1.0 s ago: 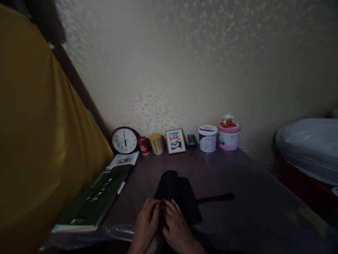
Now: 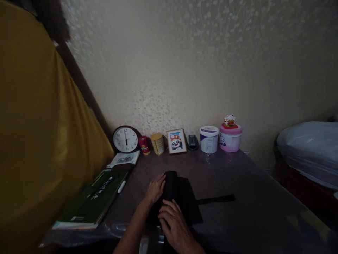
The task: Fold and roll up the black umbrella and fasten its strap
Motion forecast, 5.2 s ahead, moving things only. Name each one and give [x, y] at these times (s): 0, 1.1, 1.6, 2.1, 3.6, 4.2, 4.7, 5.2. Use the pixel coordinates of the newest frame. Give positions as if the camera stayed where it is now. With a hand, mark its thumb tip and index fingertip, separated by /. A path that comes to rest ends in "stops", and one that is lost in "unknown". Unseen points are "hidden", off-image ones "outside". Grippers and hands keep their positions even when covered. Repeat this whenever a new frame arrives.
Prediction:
left hand: [167, 182]/[169, 176] [174, 224]/[165, 200] [171, 226]/[164, 201] [170, 227]/[162, 202] [168, 227]/[164, 212] [168, 226]/[160, 205] stops
right hand: [163, 219]/[156, 220] [199, 199]/[195, 196] [191, 203]/[188, 197] [179, 189]/[176, 185] [162, 204]/[156, 198] [163, 224]/[155, 226] [178, 184]/[175, 179] [190, 192]/[188, 188]

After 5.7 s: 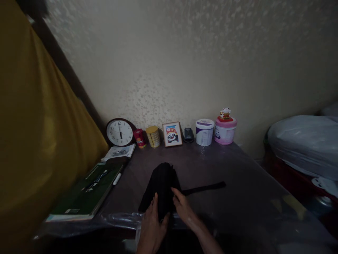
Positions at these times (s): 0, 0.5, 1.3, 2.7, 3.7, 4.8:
right hand: [172, 196]/[169, 187] [179, 202]/[173, 189] [186, 199]/[176, 195] [170, 175]/[168, 175] [160, 179]/[168, 167] [159, 183]/[167, 169]

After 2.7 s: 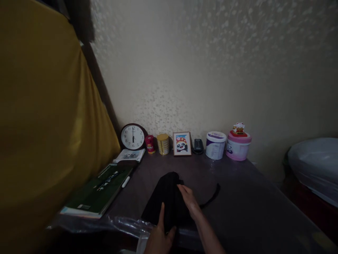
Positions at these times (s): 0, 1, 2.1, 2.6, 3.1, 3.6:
right hand: [178, 186]/[176, 186] [167, 188]/[176, 177] [166, 193]/[175, 179] [166, 192]/[175, 179] [173, 192]/[184, 181] [175, 193]/[185, 182]

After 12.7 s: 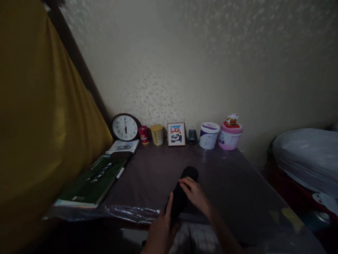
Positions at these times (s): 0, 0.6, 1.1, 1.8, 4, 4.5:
left hand: [174, 225]/[170, 194] [165, 224]/[172, 196] [169, 223]/[171, 196] [171, 214]/[164, 195] unknown
right hand: [182, 184]/[178, 183] [180, 188]/[177, 188] [199, 190]/[196, 189] [211, 193]/[206, 192] unknown

